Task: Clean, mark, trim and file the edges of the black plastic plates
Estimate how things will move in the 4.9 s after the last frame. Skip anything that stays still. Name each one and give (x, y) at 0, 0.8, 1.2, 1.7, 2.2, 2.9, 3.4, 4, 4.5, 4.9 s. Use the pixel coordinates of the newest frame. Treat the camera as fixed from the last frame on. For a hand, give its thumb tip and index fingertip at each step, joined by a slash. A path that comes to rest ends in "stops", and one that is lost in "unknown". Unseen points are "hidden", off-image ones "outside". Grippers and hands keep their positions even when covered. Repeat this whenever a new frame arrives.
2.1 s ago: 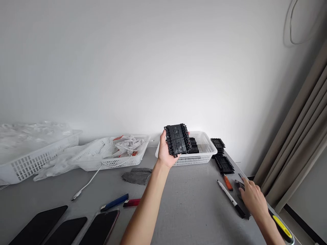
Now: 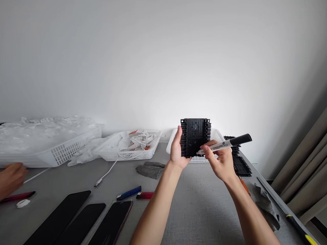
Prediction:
black plastic plate: (195, 137) (196, 138) (197, 139) (200, 140) (200, 140) (207, 144) (210, 145) (210, 145) (191, 136) (187, 137)
white marker with black cap: (224, 144) (227, 141) (233, 150) (234, 161) (230, 167) (238, 173) (238, 168) (256, 180) (227, 173) (228, 184)
left hand: (180, 125)/(197, 126) (182, 125)/(199, 127) (183, 126)/(199, 127) (186, 126)/(202, 129) (186, 126)/(202, 129) (193, 130)/(209, 135) (195, 132)/(212, 136) (196, 131)/(211, 132) (178, 125)/(191, 123) (174, 127)/(192, 125)
right hand: (203, 147)/(201, 154) (211, 141)/(205, 151) (209, 146)/(204, 151) (210, 148)/(206, 149) (207, 151)/(203, 148) (219, 148)/(218, 144) (218, 145)/(218, 140) (241, 155)/(243, 148) (228, 168)/(220, 153) (230, 197)/(223, 189)

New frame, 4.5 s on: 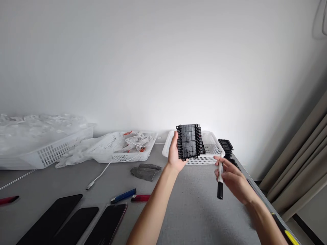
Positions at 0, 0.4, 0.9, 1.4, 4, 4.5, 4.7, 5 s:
black plastic plate: (189, 142) (184, 143) (194, 167) (194, 168) hidden hidden hidden hidden
white marker with black cap: (221, 178) (221, 186) (232, 201) stops
left hand: (176, 131)/(188, 129) (173, 133)/(189, 131) (186, 149)/(208, 160) (182, 155)/(199, 165) unknown
right hand: (222, 172)/(215, 158) (222, 199)/(215, 191) (222, 171)/(218, 162) (208, 157)/(207, 163) unknown

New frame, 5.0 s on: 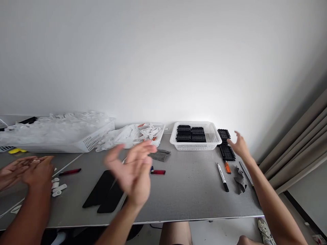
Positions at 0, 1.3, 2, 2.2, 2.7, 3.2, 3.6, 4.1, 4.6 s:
black plastic plate: (224, 133) (199, 133) (201, 141) (201, 135) (198, 134) (200, 133) (201, 133) (202, 130) (201, 130)
left hand: (154, 163)/(135, 152) (195, 135)/(196, 134) (191, 133)/(193, 133) (189, 132)/(191, 129) (193, 137)/(185, 124) (194, 138)/(185, 124) (194, 138)/(185, 123) (198, 139)/(187, 122) (198, 140)/(189, 124)
right hand: (226, 143)/(233, 135) (201, 142)/(212, 126) (211, 134)/(210, 136) (211, 133)/(212, 135) (210, 137)/(210, 135) (212, 136)/(211, 135) stops

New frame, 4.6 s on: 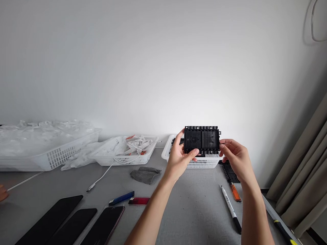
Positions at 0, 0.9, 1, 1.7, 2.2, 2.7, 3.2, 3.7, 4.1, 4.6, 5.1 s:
black plastic plate: (202, 140) (198, 143) (197, 148) (192, 183) (193, 184) (191, 182) (193, 182) (195, 181) (195, 182) (193, 179) (195, 180)
orange lighter: (235, 193) (235, 193) (235, 193) (235, 193) (228, 186) (221, 179) (215, 172) (215, 175) stops
left hand: (200, 148)/(187, 130) (198, 153)/(190, 143) (193, 157)/(186, 150) (182, 180)/(185, 179) (188, 187)/(188, 179) (186, 187)/(185, 180) (189, 189)/(188, 192) (186, 183)/(183, 169) (190, 187)/(184, 172) (192, 191)/(187, 178) (191, 190)/(191, 179)
right hand: (220, 145)/(218, 144) (216, 145)/(214, 147) (213, 145)/(211, 152) (204, 182)/(204, 175) (229, 180)/(232, 183) (234, 185)/(239, 189) (209, 174)/(211, 177) (207, 182)/(214, 180) (206, 179)/(214, 180) (210, 175)/(211, 177) (208, 176)/(210, 176)

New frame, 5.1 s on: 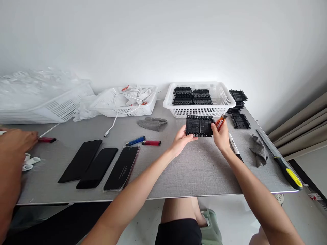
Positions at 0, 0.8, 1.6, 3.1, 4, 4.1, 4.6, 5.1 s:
black plastic plate: (199, 127) (198, 125) (207, 130) (205, 128) (193, 121) (197, 124) (206, 127) (202, 126)
orange lighter: (220, 122) (212, 126) (201, 140) (203, 138) (214, 127) (215, 127) (222, 124) (222, 126)
left hand: (195, 135)/(195, 126) (196, 135)/(191, 124) (198, 141)/(198, 128) (198, 139)/(197, 128) (196, 136)/(188, 123) (198, 138)/(191, 124) (200, 139)/(200, 129) (197, 137)/(194, 128)
right hand: (213, 123)/(215, 124) (213, 121)/(210, 130) (200, 134)/(202, 140) (203, 133)/(204, 139) (205, 125)/(209, 128) (205, 125)/(212, 130) (214, 120)/(211, 126) (219, 120)/(220, 130)

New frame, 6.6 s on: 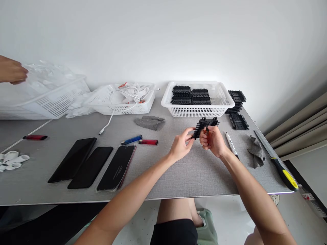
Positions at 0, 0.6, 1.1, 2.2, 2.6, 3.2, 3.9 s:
black plastic plate: (205, 127) (201, 125) (194, 124) (198, 126) (201, 127) (202, 127) (200, 126)
orange lighter: (208, 135) (210, 129) (214, 128) (221, 126) (199, 141) (203, 137) (203, 136)
right hand: (206, 127)/(207, 137) (211, 122)/(210, 132) (204, 126)/(209, 132) (219, 118)/(218, 125) (198, 132)/(200, 142) (204, 131)/(205, 138) (204, 129)/(204, 138)

